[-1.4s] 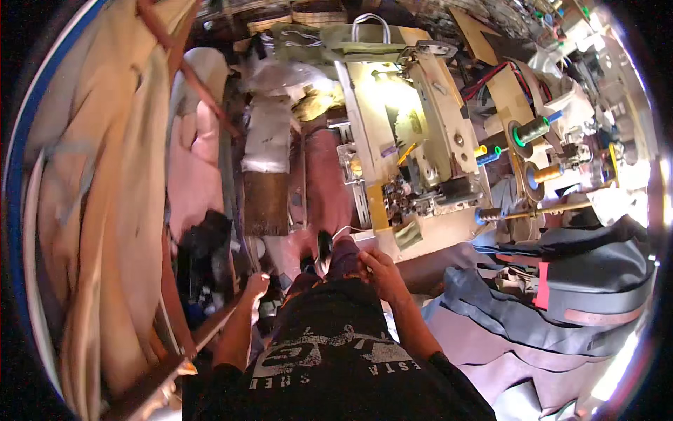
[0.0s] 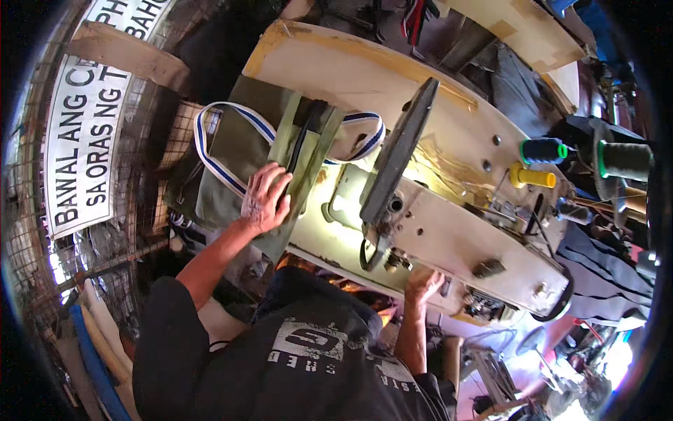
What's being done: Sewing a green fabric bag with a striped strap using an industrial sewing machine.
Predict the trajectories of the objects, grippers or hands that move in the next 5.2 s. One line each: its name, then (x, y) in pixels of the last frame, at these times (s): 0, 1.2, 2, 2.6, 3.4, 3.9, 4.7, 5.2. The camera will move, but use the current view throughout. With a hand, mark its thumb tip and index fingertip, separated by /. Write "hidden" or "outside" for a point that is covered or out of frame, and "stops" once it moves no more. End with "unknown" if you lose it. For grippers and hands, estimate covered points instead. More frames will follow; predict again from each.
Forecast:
green fabric bag with zipper and striped straps: (263, 163) (229, 210) (224, 227) (236, 204) (242, 206) (248, 193) (244, 184) (247, 181)
dark thread snips: (446, 285) (446, 285) (446, 285) (446, 285) (443, 265) (409, 265) (339, 195) (293, 151)
left hand: (288, 195)/(291, 173) (288, 181)/(287, 160) (281, 177)/(282, 164) (293, 150)/(298, 137) (299, 152)/(288, 143) (310, 139)/(308, 137) (314, 143)/(317, 135) (317, 143)/(317, 136)
right hand: (418, 261)/(425, 252) (436, 245)/(441, 231) (435, 229)/(440, 219) (434, 228)/(439, 220) (445, 262)/(455, 259) (408, 277)/(414, 268) (313, 167)/(311, 159) (312, 165)/(311, 156)

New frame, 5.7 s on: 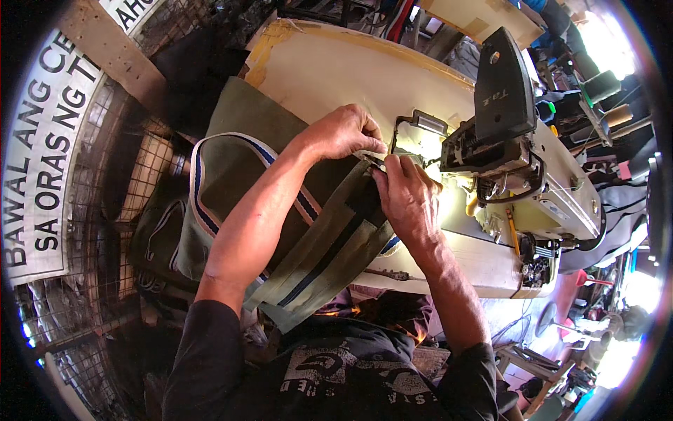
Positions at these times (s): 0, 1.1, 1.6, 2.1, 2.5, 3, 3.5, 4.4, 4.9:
green fabric bag with zipper and striped straps: (289, 214) (292, 208) (292, 208) (285, 217) (307, 217) (353, 237) (341, 237) (350, 240) (345, 236)
dark thread snips: (374, 162) (413, 231) (504, 256) (507, 261) stops
left hand: (382, 150)/(374, 146) (377, 107)/(373, 111) (392, 342)/(395, 331) (381, 189)/(363, 166) (392, 196)/(386, 191) (444, 242)/(437, 222) (429, 230)/(428, 202) (436, 226)/(444, 218) (432, 218)/(428, 205)
right hand: (378, 174)/(388, 168) (409, 239)/(423, 231) (501, 259)/(512, 254) (406, 245)/(418, 226) (450, 254)/(453, 244) (447, 245)/(454, 233) (448, 222)/(448, 213) (444, 228)/(445, 222) (471, 214)/(478, 213)

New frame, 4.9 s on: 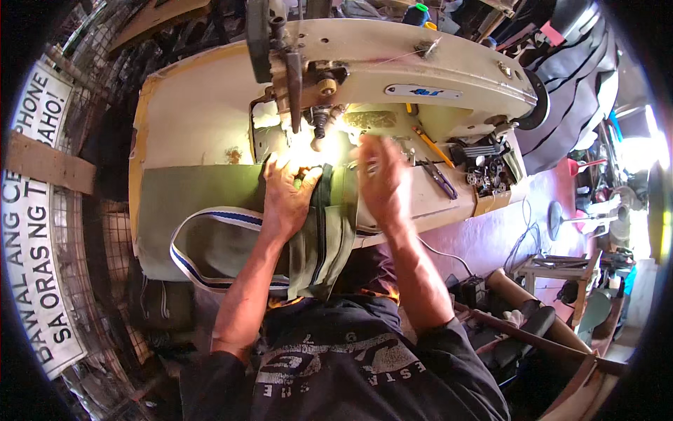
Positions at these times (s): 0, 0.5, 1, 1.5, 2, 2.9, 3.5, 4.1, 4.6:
metal zipper slider: hidden (370, 127) (341, 157) (337, 158) (339, 160) (332, 168) (325, 174) (326, 184) (326, 185)
left hand: (317, 173)/(310, 163) (329, 172)/(323, 165) (333, 170)/(329, 163) (331, 170)/(326, 161) (332, 168)/(325, 161) (324, 172)/(326, 163) (319, 168)/(321, 164) (323, 175)/(325, 165) (325, 176)/(325, 166)
right hand: (359, 150)/(366, 145) (374, 136)/(375, 124) (342, 150)/(347, 128) (340, 153)/(347, 127) (341, 163)/(350, 129) (336, 172)/(335, 165) (335, 168)/(341, 155) (329, 177)/(328, 155) (332, 180)/(330, 157)

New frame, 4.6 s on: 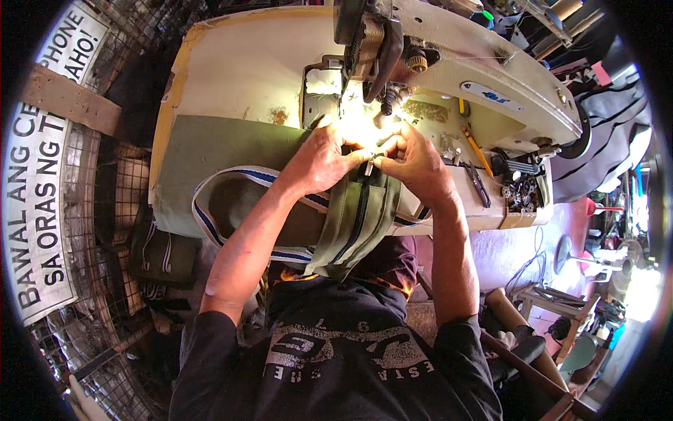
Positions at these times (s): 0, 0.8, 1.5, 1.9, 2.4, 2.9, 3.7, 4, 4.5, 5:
green fabric bag with zipper and striped straps: (292, 194) (292, 193) (292, 193) (293, 193) (292, 194) (304, 195) (306, 196) (303, 194) (308, 196) (306, 191)
metal zipper slider: (370, 165) (373, 159) (371, 159) (371, 159) (371, 157) (365, 160) (364, 168) (365, 158) (361, 155) (350, 145)
left hand: (373, 156)/(374, 146) (374, 149)/(370, 142) (373, 152)/(372, 143) (371, 151)/(370, 143) (371, 149)/(370, 141) (360, 151)/(364, 144) (362, 158)/(365, 149) (358, 147)/(363, 141) (352, 147)/(357, 144) (339, 136)/(346, 129)
right hand: (378, 161)/(380, 138) (381, 157)/(387, 140) (380, 158)/(384, 142) (381, 157)/(385, 142) (379, 156)/(384, 139) (376, 159)/(382, 143) (377, 157)/(380, 137) (374, 151)/(380, 138) (373, 152)/(383, 140) (362, 144)/(378, 132)

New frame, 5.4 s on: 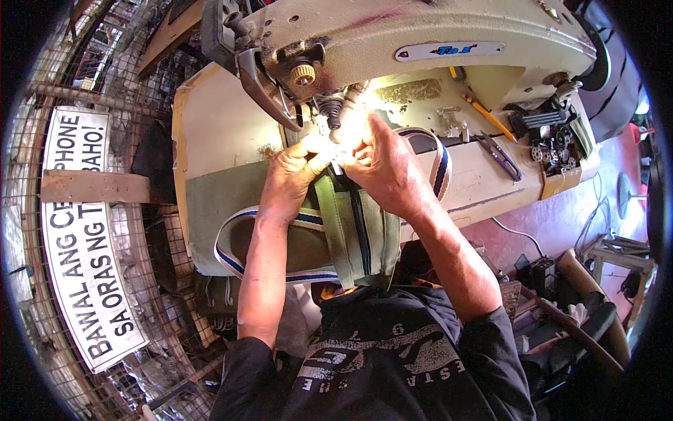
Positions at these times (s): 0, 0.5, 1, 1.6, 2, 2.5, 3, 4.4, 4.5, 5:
metal zipper slider: (336, 165) (347, 171) (358, 164) (359, 163) (356, 162) (353, 168) (356, 166) (358, 161) stops
left hand: (331, 156)/(336, 151) (342, 159)/(350, 148) (354, 156)/(359, 145) (351, 155)/(352, 144) (351, 154)/(352, 141) (349, 158)/(361, 145) (350, 159)/(361, 145) (351, 156)/(356, 146) (350, 155)/(356, 147) (346, 154)/(352, 143)
right hand: (348, 160)/(359, 134) (358, 160)/(363, 137) (365, 152)/(366, 135) (367, 155)/(366, 147) (363, 155)/(367, 134) (363, 161)/(371, 138) (364, 155)/(364, 135) (363, 155)/(365, 132) (363, 155)/(367, 132) (362, 156)/(371, 136)

